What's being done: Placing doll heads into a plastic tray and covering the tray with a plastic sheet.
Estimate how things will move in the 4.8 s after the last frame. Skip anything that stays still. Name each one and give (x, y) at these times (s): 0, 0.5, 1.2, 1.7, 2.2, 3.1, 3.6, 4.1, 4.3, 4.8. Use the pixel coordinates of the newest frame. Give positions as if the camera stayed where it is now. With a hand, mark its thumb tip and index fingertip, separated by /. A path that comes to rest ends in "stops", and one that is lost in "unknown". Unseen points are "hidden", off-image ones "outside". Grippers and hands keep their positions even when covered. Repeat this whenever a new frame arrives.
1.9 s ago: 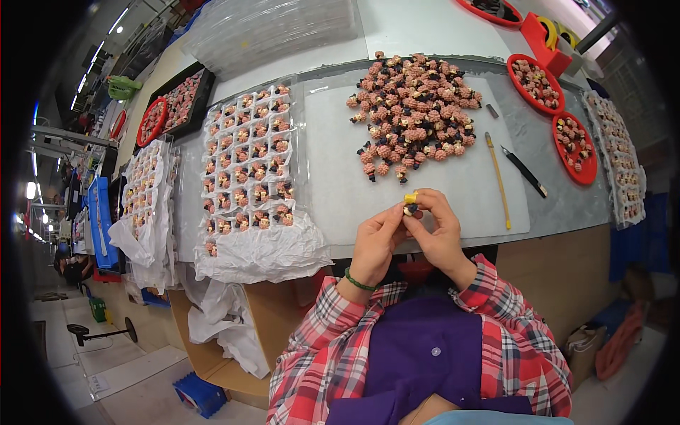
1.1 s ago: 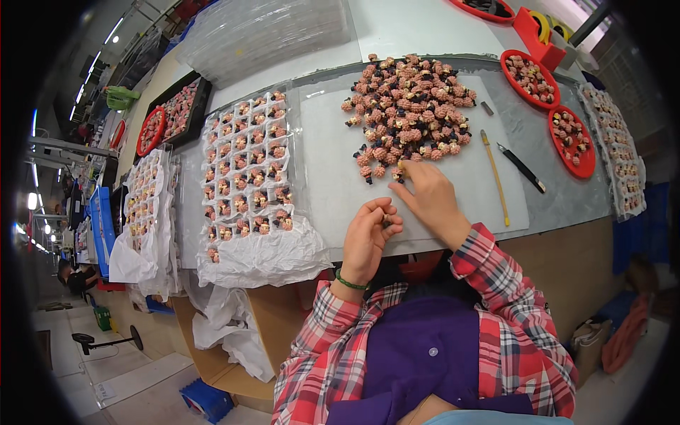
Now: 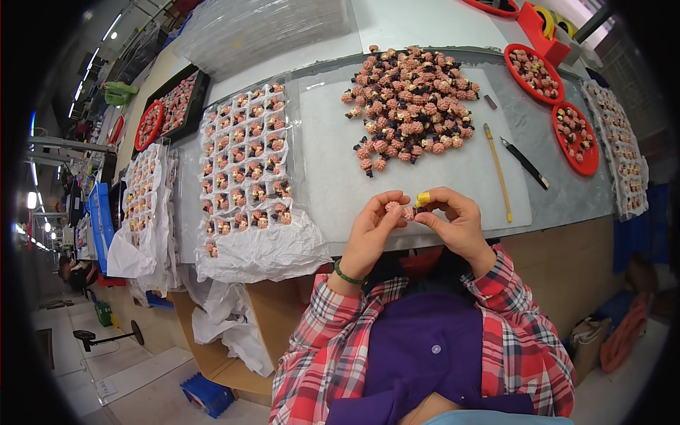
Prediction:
small pink-haired doll: (392, 208) (397, 214) (401, 212) (402, 209) (414, 218) hidden hidden (225, 248) stops
small pink-haired doll: (410, 214) (413, 210) (419, 206) (422, 209) (420, 204) hidden hidden hidden hidden hidden
small pink-haired doll: (379, 164) (379, 164) (379, 164) (379, 164) (379, 164) (379, 164) (394, 185) (410, 207) (410, 209) (389, 210)
left hand: (397, 206)/(401, 192) (413, 215)/(413, 199) (414, 211)/(415, 198) (409, 208)/(410, 193) (421, 223)/(416, 194) (231, 247)/(217, 235) (244, 233)/(227, 221) (400, 209)/(403, 191) (403, 209)/(405, 192) (382, 201)/(391, 191)
right hand: (419, 220)/(419, 200) (423, 209)/(422, 191) (438, 205)/(439, 184) (432, 207)/(432, 194) (423, 208)/(423, 195) (433, 183)/(424, 174) (388, 172)/(378, 158) (414, 198)/(403, 181) (418, 206)/(415, 189) (409, 169)/(412, 149)

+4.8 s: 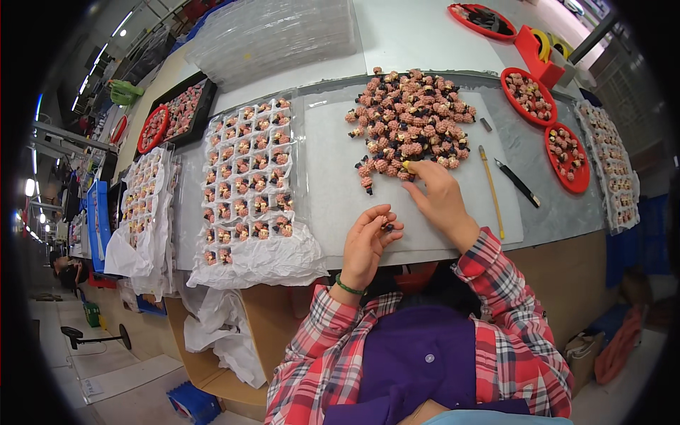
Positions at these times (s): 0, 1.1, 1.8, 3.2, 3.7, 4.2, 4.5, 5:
small pink-haired doll: (387, 226) (384, 228) (391, 245) (244, 255) stops
small pink-haired doll: (406, 175) (406, 221) (404, 232) hidden hidden hidden hidden hidden
small pink-haired doll: hidden (410, 174) (410, 174) (404, 191) (393, 200) (392, 219) (397, 220) (403, 219)
left hand: (380, 217)/(389, 208) (396, 228)/(397, 212) (408, 247)/(403, 217) (350, 236)/(346, 219) (385, 221)/(382, 209) (387, 220)/(389, 207) (391, 224)/(393, 209) (396, 223)/(398, 205)
right hand: (407, 187)/(410, 168) (412, 230)/(414, 211) (406, 232)/(405, 219) (407, 198)/(409, 183) (397, 211)/(395, 192) (404, 231)/(406, 209) (406, 233)/(407, 212) (408, 231)/(413, 209)

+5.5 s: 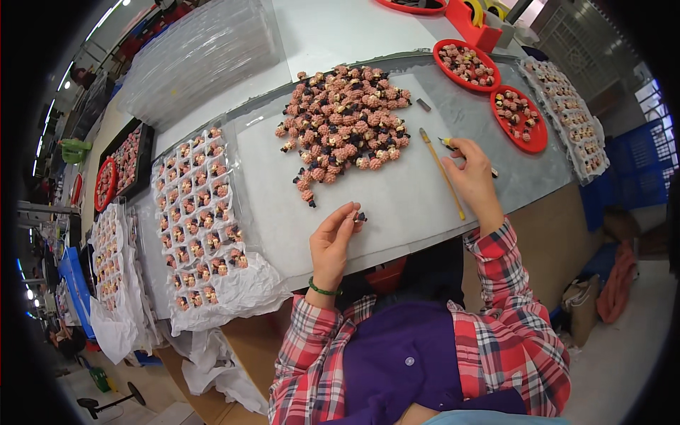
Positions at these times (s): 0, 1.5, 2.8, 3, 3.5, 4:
small pink-haired doll: (357, 218) (361, 222) (353, 219) (348, 224) (345, 230) hidden
small pink-haired doll: hidden hidden hidden hidden (375, 157) (352, 222)
thin wooden-handled brush: (444, 174) (422, 178) (430, 184) stops
left hand: (349, 219)/(352, 203) (354, 222)/(357, 207) (344, 222)/(346, 206) (337, 219)/(346, 208) (329, 215)/(342, 206) (347, 220)/(352, 208)
right hand: (446, 160)/(448, 143) (390, 187)/(390, 188) (433, 156)/(436, 141) (394, 140)/(396, 119) (374, 165)/(368, 139) (364, 227)/(357, 191)

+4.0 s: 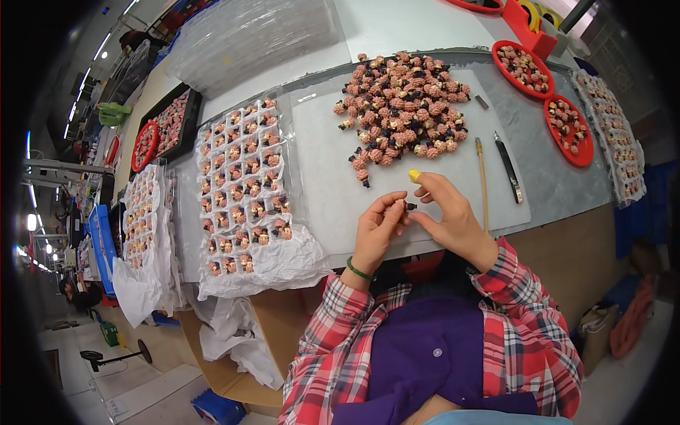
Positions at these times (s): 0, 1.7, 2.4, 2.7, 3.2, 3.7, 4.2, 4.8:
small pink-haired doll: (362, 176) (362, 176) (362, 175) (372, 192) (405, 208) (390, 206) (387, 220) hidden
small pink-haired doll: hidden hidden hidden hidden hidden hidden (402, 139) (400, 205)
left hand: (399, 205)/(405, 194) (281, 256)/(255, 246) (369, 180)/(354, 174) (382, 193)/(373, 184) (393, 211)/(397, 193) (381, 211)/(380, 190) (378, 205)/(386, 195) (392, 205)/(397, 192)
right hand: (416, 214)/(416, 177) (419, 215)/(416, 206) (412, 221)/(413, 209) (413, 222)/(413, 210) (415, 218)/(416, 202) (412, 184)/(411, 167) (406, 147)/(401, 127) (405, 211)/(405, 187)

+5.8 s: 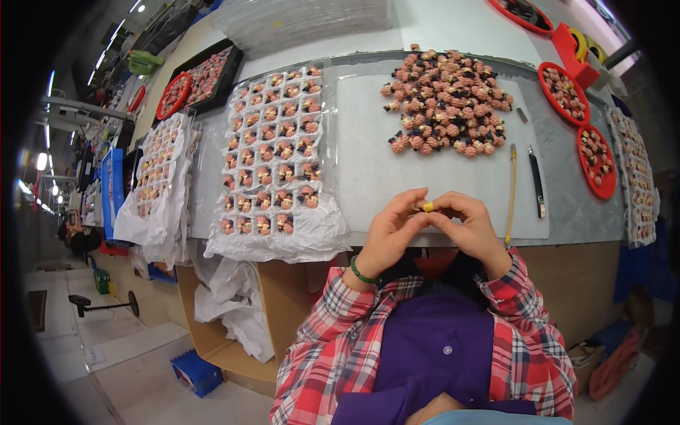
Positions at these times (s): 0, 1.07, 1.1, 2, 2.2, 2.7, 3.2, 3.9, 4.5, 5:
small pink-haired doll: (309, 198) (309, 198) (309, 198) (309, 198) (309, 198) (309, 192) (372, 194) (445, 158) (432, 144) (446, 183)
left hand: (423, 216)/(424, 191) (348, 231)/(311, 207) (350, 232)/(312, 207) (309, 201)/(299, 193) (308, 199)/(300, 195) (306, 200)/(304, 195) (357, 201)/(360, 182) (432, 200)/(432, 180) (440, 163)/(441, 148) (440, 183)/(443, 175)
right hand: (431, 216)/(432, 208) (384, 240)/(382, 234) (380, 246)/(378, 238) (381, 242)/(381, 235) (385, 242)/(385, 235) (406, 228)/(405, 220) (503, 186)/(504, 176) (533, 175)/(539, 163) (519, 188)/(523, 177) (543, 178)/(547, 164)

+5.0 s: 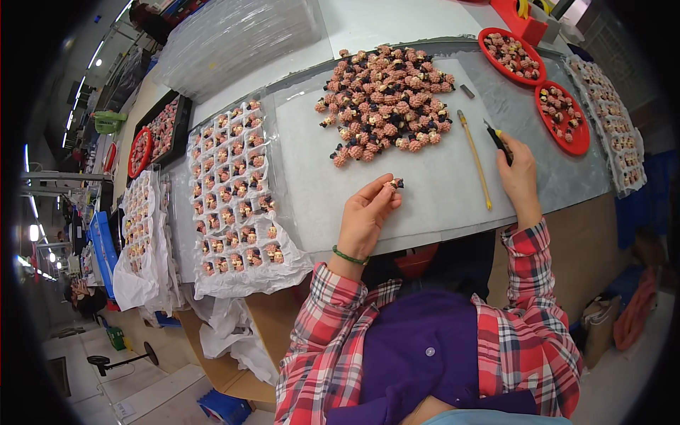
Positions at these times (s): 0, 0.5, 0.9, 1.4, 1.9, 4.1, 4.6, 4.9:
black craft knife: (503, 148) (445, 187) (450, 186) (450, 184) (450, 186) (452, 188) (450, 190) (444, 187)
right hand: (502, 151)/(503, 134) (439, 188)/(432, 171) (420, 196)/(417, 182) (418, 197)/(416, 184) (418, 198)/(416, 186) (420, 198)/(418, 189) (417, 198)/(417, 187) (417, 192)/(417, 174)

